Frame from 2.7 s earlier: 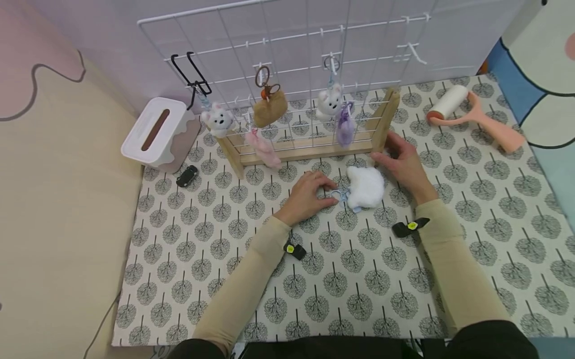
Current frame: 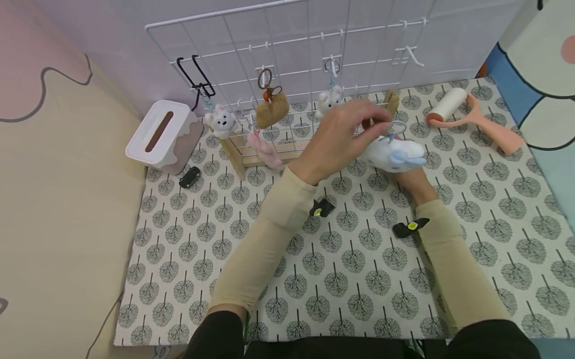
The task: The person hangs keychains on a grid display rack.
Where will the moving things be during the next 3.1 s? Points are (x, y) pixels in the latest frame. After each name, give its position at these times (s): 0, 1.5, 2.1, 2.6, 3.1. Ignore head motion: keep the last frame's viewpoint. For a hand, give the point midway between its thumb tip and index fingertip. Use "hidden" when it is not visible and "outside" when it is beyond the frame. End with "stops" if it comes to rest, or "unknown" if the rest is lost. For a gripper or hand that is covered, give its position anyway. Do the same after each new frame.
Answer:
white and blue plush keychain: (394, 154) (408, 108) (402, 106) stops
left hand: (389, 124) (407, 71) (389, 99) (348, 158) unknown
right hand: (385, 152) (372, 144) stops

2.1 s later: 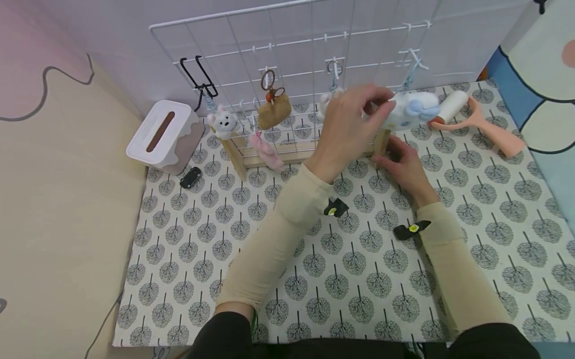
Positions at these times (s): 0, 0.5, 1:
left hand: (392, 101) (350, 159) unknown

